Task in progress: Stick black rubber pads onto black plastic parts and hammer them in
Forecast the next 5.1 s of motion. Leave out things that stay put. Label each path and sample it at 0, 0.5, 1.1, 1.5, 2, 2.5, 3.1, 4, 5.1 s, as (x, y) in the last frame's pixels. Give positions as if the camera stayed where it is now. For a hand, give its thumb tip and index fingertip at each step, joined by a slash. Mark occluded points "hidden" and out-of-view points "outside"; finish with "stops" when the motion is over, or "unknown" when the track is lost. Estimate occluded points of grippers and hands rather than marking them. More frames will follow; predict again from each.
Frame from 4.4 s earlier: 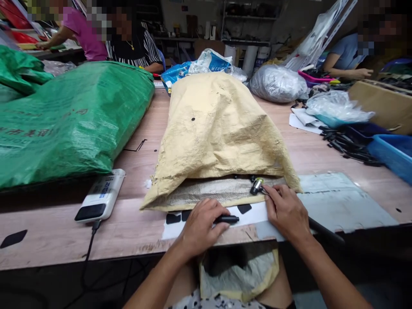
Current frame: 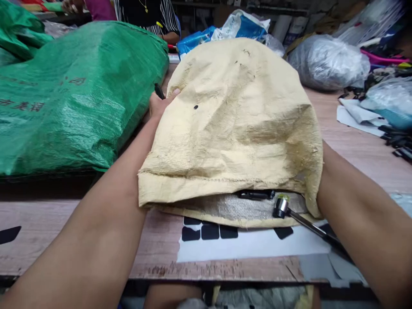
small mallet with black handle: (315, 229) (315, 229) (315, 229) (315, 229) (315, 229) (315, 229) (315, 229) (315, 229) (308, 263)
yellow woven sack of parts: (235, 129) (254, 146) (243, 122) (246, 122) (240, 128) (242, 130) (239, 122) (243, 114) (240, 120)
white sheet of black rubber pads: (248, 240) (248, 240) (248, 240) (245, 225) (249, 263) (268, 266) stops
black plastic part: (159, 92) (215, 145) (242, 170) (247, 156) (219, 207) (221, 240) (222, 167) (227, 152) (235, 236)
left hand: (178, 89)/(167, 98) (222, 142)/(206, 154) (237, 185)/(238, 184) (240, 169)/(244, 170) (227, 219)/(226, 214) (232, 227)/(223, 229) (231, 168)/(222, 166) (235, 157)/(225, 155) (238, 244)/(239, 234)

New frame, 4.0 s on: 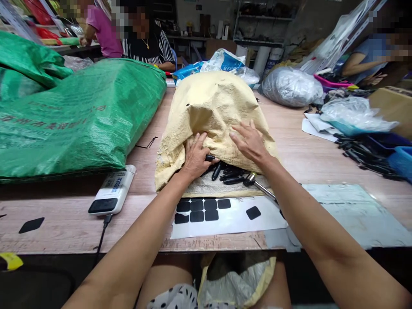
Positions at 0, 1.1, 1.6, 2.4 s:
small mallet with black handle: (270, 195) (266, 234) (257, 253) (248, 250)
black plastic part: (210, 157) (214, 218) stops
left hand: (216, 160)/(209, 159) (216, 223)/(217, 216) (220, 224)/(220, 217) (220, 223)/(220, 217)
right hand: (230, 136)/(231, 127) (264, 246)/(262, 222) (252, 256)/(249, 229) (248, 253)/(241, 225)

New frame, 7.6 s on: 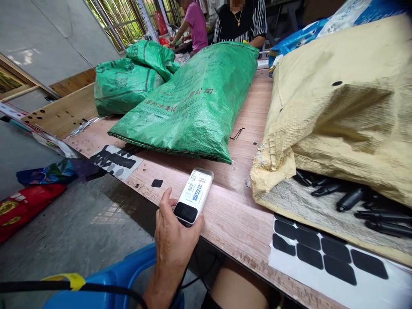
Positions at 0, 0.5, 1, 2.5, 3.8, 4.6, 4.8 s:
white power bank: (194, 196) (190, 184) stops
black plastic part: hidden hidden hidden (370, 282) (375, 281) outside outside
left hand: (196, 213)/(170, 188) (178, 196)/(160, 181) (377, 298)/(384, 291) (371, 291)/(374, 281) (356, 283)/(369, 278) outside outside

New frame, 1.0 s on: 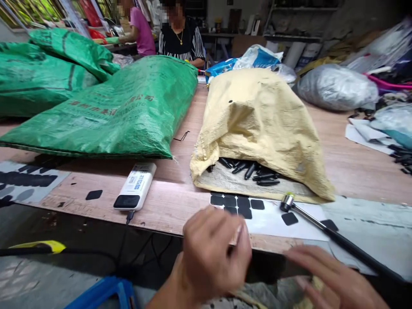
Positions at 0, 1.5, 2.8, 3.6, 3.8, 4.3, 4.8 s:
small mallet with black handle: (325, 230) (303, 257) (325, 228) stops
black plastic part: hidden (257, 216) (259, 214) (269, 239) (269, 239) hidden hidden
left hand: (241, 213)/(244, 208) (258, 221)/(258, 214) (252, 220)/(256, 214) (277, 264)/(275, 260) (271, 256)/(269, 243) (243, 269)/(239, 268) (284, 211)/(279, 204)
right hand: (308, 271)/(295, 244) (303, 268)/(299, 236) (327, 229)/(315, 215) (320, 226)/(316, 214) stops

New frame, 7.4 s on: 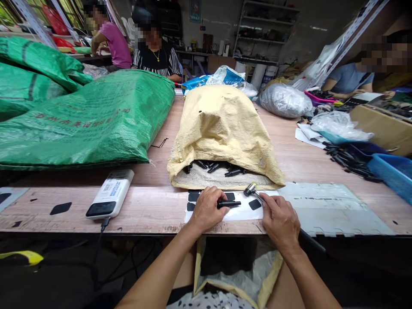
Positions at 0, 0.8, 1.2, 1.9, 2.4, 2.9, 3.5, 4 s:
small mallet with black handle: (270, 209) (271, 208) (271, 206) (274, 207) (263, 217) (253, 219) (272, 199) (272, 199)
black plastic part: (234, 173) (234, 173) (238, 172) (229, 199) (229, 199) (225, 199) (228, 199) (259, 255)
left hand: (225, 207)/(225, 202) (231, 267)/(232, 260) (240, 182)/(239, 178) (229, 203)/(230, 199) (230, 203)/(231, 199) (229, 202)/(231, 199) (226, 202)/(228, 198) (251, 262)/(254, 254)
right hand: (267, 203)/(261, 194) (266, 203)/(262, 193) (266, 203)/(262, 193) (268, 201)/(263, 190) (258, 214)/(251, 197) (251, 215)/(241, 198) (262, 192)/(258, 185) (261, 192)/(258, 185)

